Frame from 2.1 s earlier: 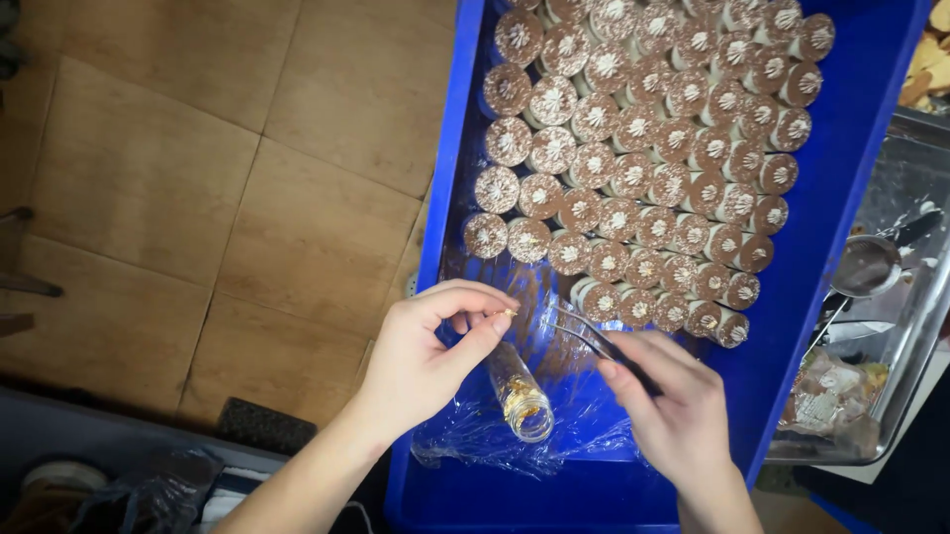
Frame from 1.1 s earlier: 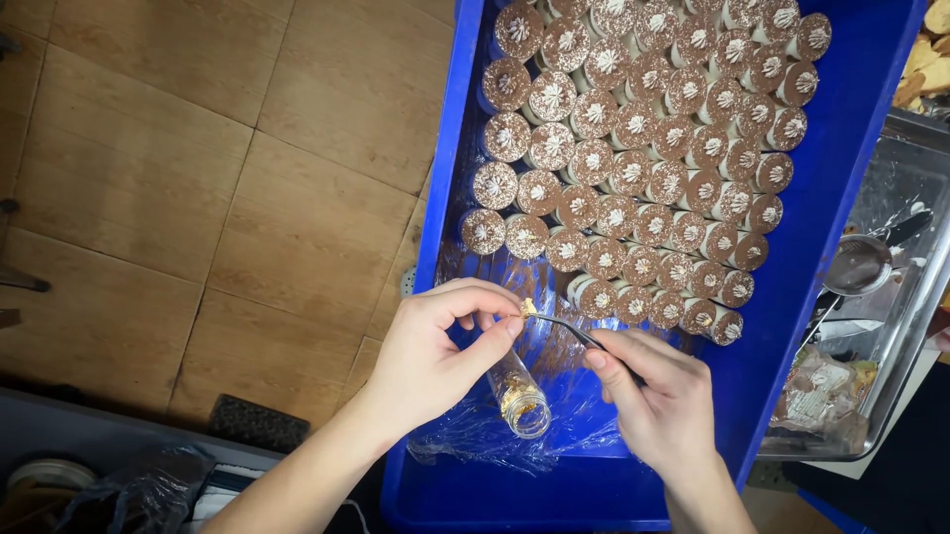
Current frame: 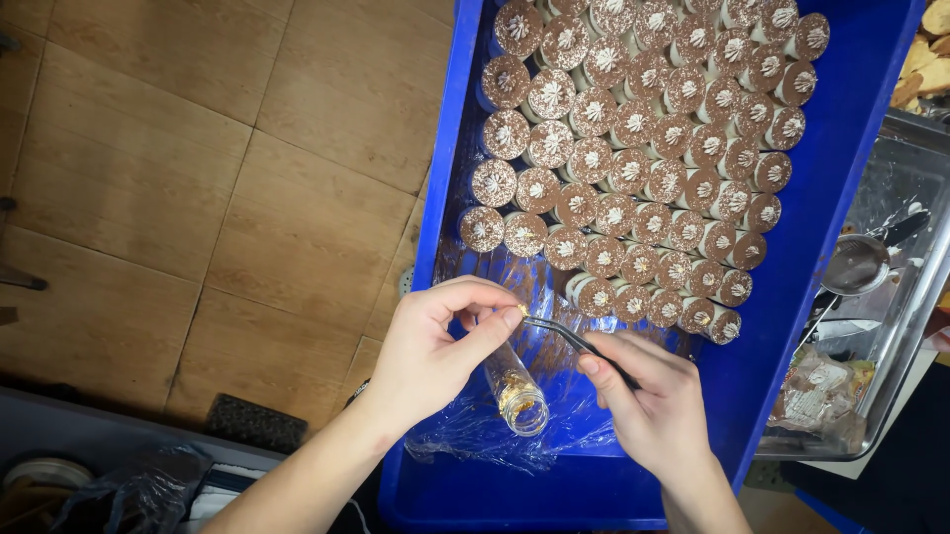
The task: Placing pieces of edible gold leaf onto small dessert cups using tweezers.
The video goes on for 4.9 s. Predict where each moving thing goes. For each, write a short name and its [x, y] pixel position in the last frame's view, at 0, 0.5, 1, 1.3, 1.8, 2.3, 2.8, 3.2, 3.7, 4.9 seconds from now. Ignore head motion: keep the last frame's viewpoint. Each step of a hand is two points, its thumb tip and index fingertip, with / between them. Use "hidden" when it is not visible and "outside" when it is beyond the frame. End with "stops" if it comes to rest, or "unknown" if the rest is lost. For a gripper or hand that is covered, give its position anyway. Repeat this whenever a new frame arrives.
metal tweezers: [582, 344] [581, 347] [583, 344] [582, 346] [586, 344] [594, 355] [597, 385] [596, 399] [596, 387] [609, 403]
small piece of gold leaf: [522, 311] [522, 311] [525, 316] [528, 318] [528, 319] [528, 324] [542, 378] [543, 387] [542, 380] [555, 401]
left hand: [513, 319]/[518, 308] [513, 319]/[517, 310] [517, 324]/[520, 315] [519, 331]/[522, 318] [517, 331]/[518, 323] [516, 335]/[518, 324] [530, 392]/[527, 381] [533, 408]/[534, 396] [534, 401]/[531, 390] [548, 433]/[543, 419]
right hand: [583, 359]/[583, 339] [584, 360]/[586, 344] [584, 359]/[583, 341] [585, 359]/[586, 346] [589, 357]/[589, 343] [585, 368]/[591, 325] [619, 401]/[625, 378] [609, 411]/[613, 393] [605, 401]/[612, 388] [609, 421]/[603, 406]

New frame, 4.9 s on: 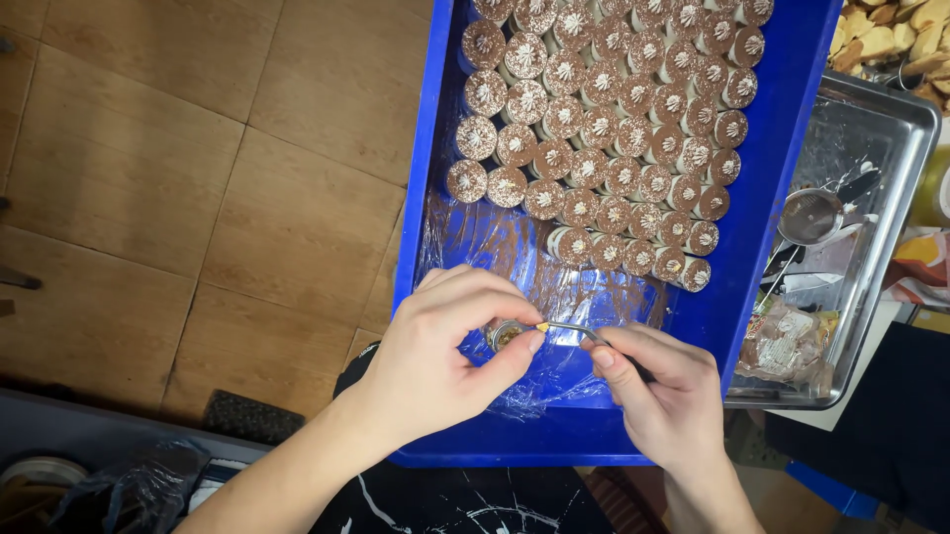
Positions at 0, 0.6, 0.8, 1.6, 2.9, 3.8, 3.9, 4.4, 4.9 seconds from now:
metal tweezers: [594, 335] [594, 342] [596, 345] [593, 339] [611, 457] [620, 436] [617, 441] [608, 452] [614, 463]
small piece of gold leaf: [542, 326] [537, 325] [538, 324] [540, 328] [575, 469] [583, 473] [579, 468] [577, 466] [571, 458]
left hand: [535, 340]/[529, 325] [532, 338]/[523, 329] [529, 335]/[526, 324] [531, 341]/[524, 330] [570, 510]/[565, 494] [567, 488]/[566, 467] [563, 482]/[559, 462] [560, 479]/[559, 463] [562, 488]/[559, 474]
right hand: [595, 350]/[589, 341] [594, 352]/[593, 342] [588, 358]/[592, 339] [595, 351]/[594, 341] [614, 466]/[620, 439] [614, 458]/[625, 423] [609, 462]/[624, 426] [603, 464]/[616, 432] [619, 460]/[630, 447]

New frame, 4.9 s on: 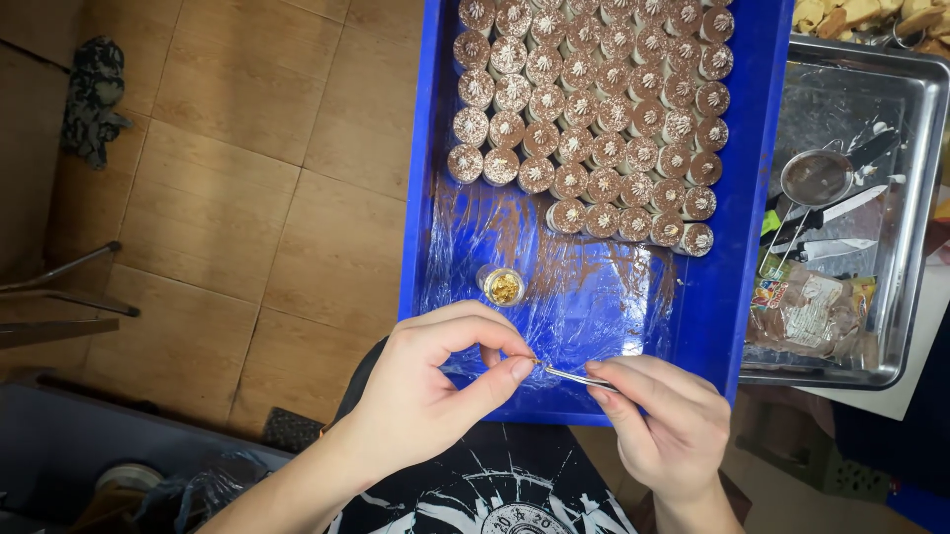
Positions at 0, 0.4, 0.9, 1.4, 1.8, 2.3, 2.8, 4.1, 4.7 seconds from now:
metal tweezers: [588, 381] [587, 385] [584, 381] [582, 377] [580, 378] [582, 369] [585, 334] [561, 299] [558, 299]
small piece of gold leaf: [540, 363] [540, 369] [543, 366] [543, 366] [540, 368] [544, 359] [557, 326] [540, 296] [536, 296]
left hand: [522, 370]/[520, 360] [525, 381]/[524, 364] [529, 384]/[526, 369] [528, 382]/[525, 364] [526, 379]/[523, 366] [520, 386]/[507, 370] [452, 221]/[446, 219] [437, 169]/[435, 163] [439, 169]/[437, 165]
right hand: [594, 380]/[599, 363] [595, 386]/[603, 367] [593, 385]/[600, 364] [592, 378]/[599, 363] [590, 377]/[595, 363] [595, 373]/[601, 356] [598, 338]/[601, 327] [572, 300]/[578, 290] [570, 300]/[573, 289]

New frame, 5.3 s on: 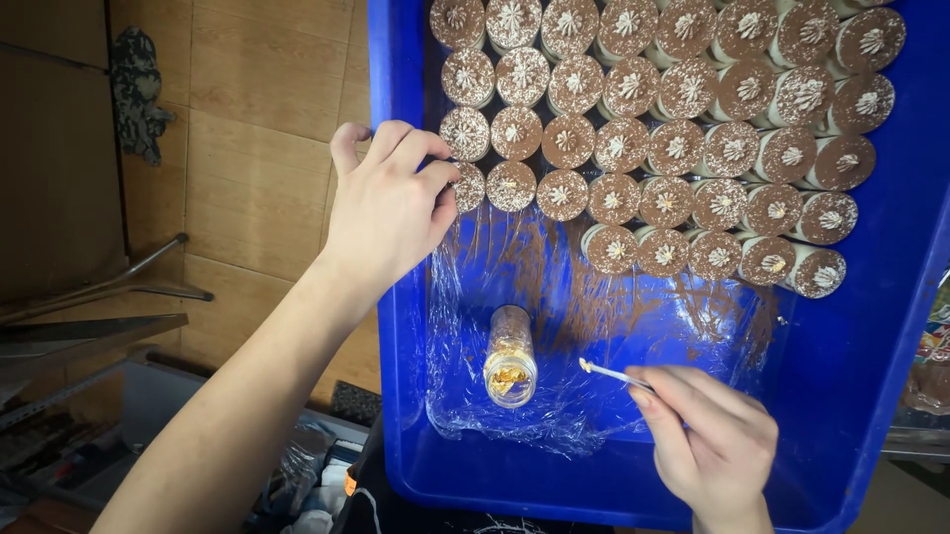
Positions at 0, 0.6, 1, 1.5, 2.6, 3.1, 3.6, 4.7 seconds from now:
metal tweezers: [620, 375] [520, 224] [495, 204] [492, 201] [488, 202] [491, 201] [539, 222] [533, 483]
small piece of gold leaf: [585, 363] [486, 214] [468, 194] [470, 189] [466, 190] [467, 189] hidden hidden
left hand: [448, 194]/[450, 185] [448, 191]/[450, 175] [448, 189]/[452, 173] [447, 191]/[452, 173] [448, 190]/[451, 174] [444, 193]/[450, 177] [436, 197]/[450, 181] outside
right hand: [637, 382]/[645, 369] [543, 245]/[548, 233] [512, 223]/[515, 210] [504, 217]/[507, 205] [500, 218]/[506, 208] [504, 219]/[509, 208] [555, 242]/[562, 233] [539, 520]/[549, 490]

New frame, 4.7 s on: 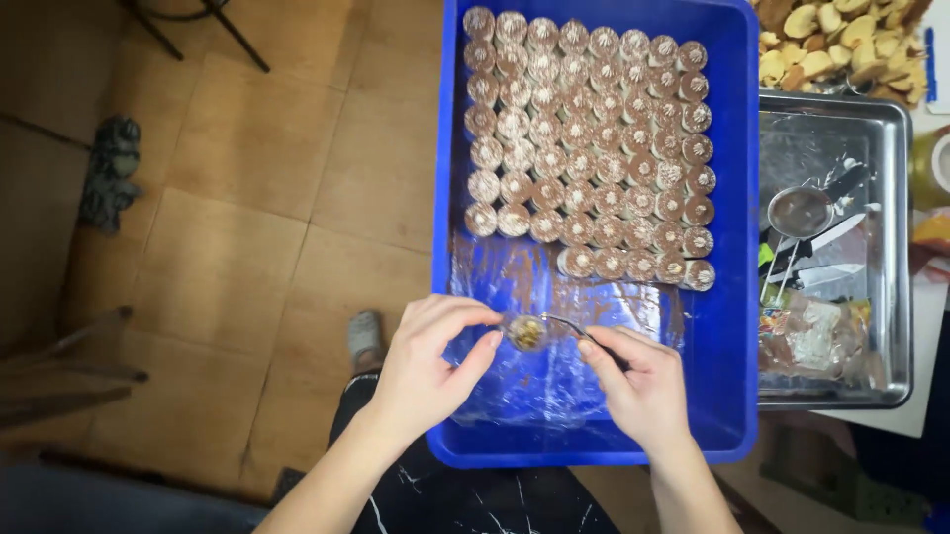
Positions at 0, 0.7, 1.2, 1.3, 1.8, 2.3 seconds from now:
metal tweezers: [576, 329] [529, 305] [566, 289] [563, 290] [561, 280] [558, 278]
left hand: [496, 339]/[492, 321] [458, 295]/[464, 281] [546, 226]/[557, 215] [545, 232]/[556, 223] [542, 257]/[552, 242] [546, 273]/[553, 254]
right hand: [583, 345]/[584, 334] [525, 316]/[532, 310] [565, 296]/[570, 294] [562, 298]/[566, 296] [561, 289]/[565, 283] [558, 290]/[562, 285]

